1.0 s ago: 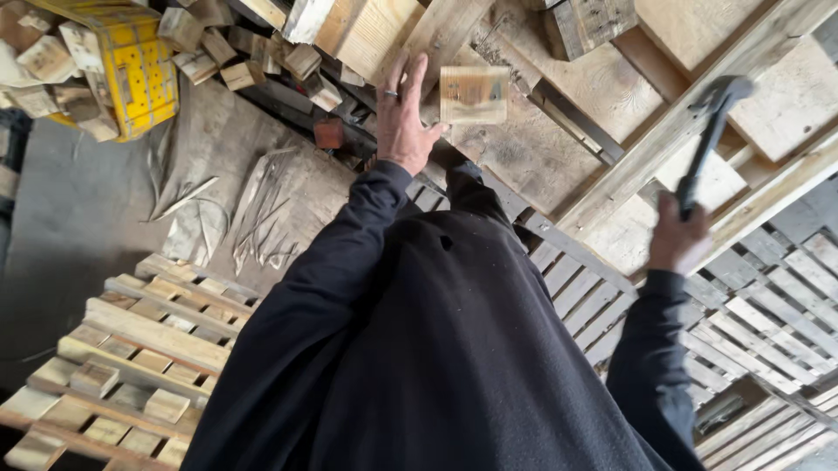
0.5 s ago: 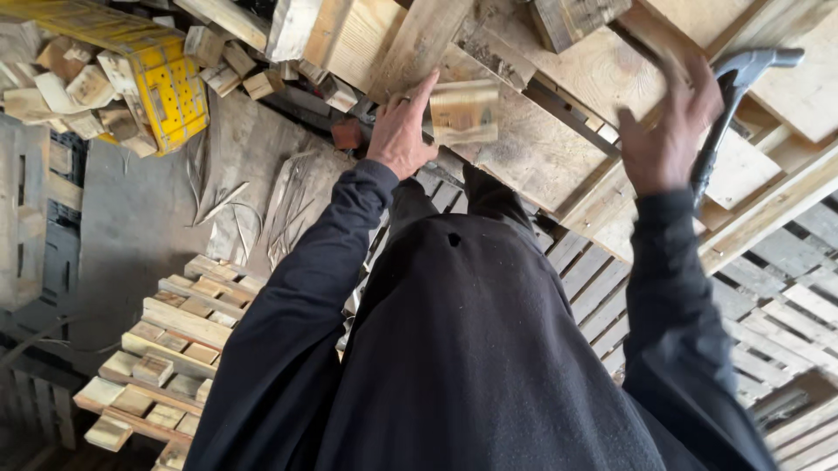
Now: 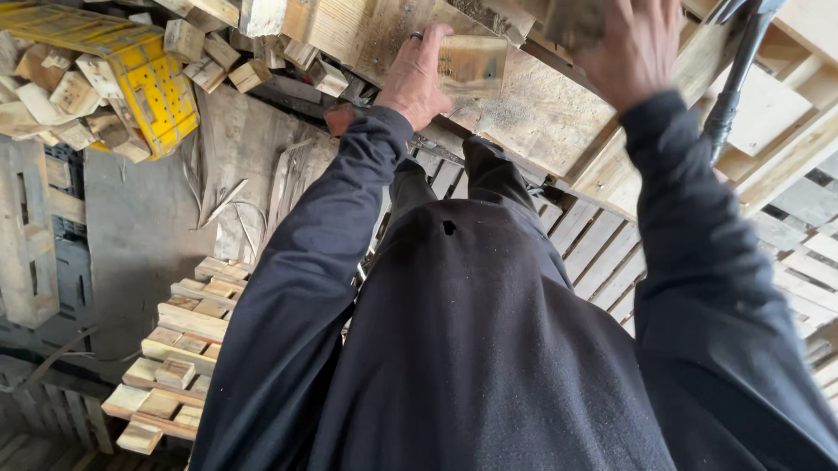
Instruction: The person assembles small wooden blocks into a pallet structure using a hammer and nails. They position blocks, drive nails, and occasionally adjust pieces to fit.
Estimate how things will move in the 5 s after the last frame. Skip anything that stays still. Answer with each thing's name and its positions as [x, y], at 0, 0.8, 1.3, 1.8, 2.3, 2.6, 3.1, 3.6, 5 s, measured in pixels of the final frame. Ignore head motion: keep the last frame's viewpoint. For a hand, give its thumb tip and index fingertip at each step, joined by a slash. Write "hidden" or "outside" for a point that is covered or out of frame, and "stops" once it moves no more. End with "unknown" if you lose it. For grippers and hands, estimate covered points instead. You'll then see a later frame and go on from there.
tan wooden block with orange stain: [471, 65] [505, 105] stops
dark weathered wooden block: [576, 20] [555, 124] [557, 127] [550, 126] [558, 123] [561, 125] [573, 123] [576, 122] [565, 131]
pale wooden block: hidden hidden hidden [445, 31] [454, 90] [456, 86] [465, 78] [447, 80] [446, 82]
left hand: [444, 100]/[446, 35] [473, 125]/[496, 65] unknown
right hand: [590, 55]/[600, 2] [539, 154]/[565, 103] [515, 158]/[563, 91] [510, 148]/[532, 101] [513, 151]/[537, 100] [505, 159]/[559, 78] [566, 149]/[611, 109] [559, 147]/[611, 109] [564, 162]/[600, 122]

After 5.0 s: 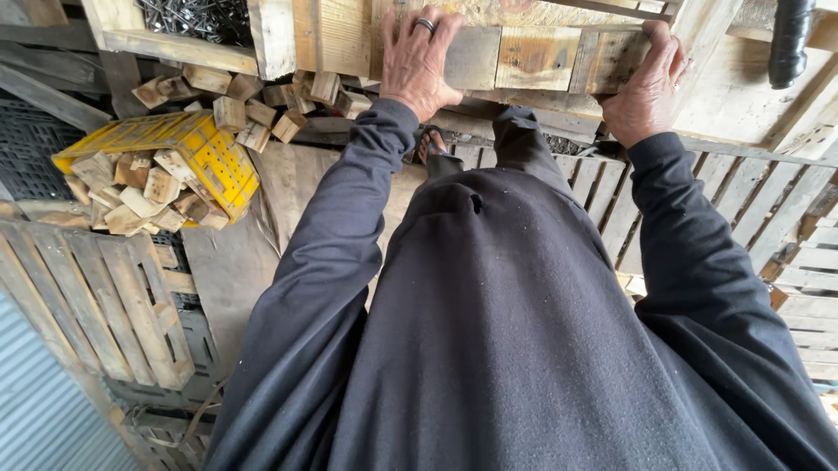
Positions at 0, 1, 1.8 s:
pale wooden block: [467, 58] [478, 26] [478, 26]
left hand: [459, 97]/[459, 17] [490, 70]/outside [381, 216]/[362, 198]
right hand: [617, 95]/[647, 36] [589, 90]/[678, 38] [595, 168]/[604, 158]

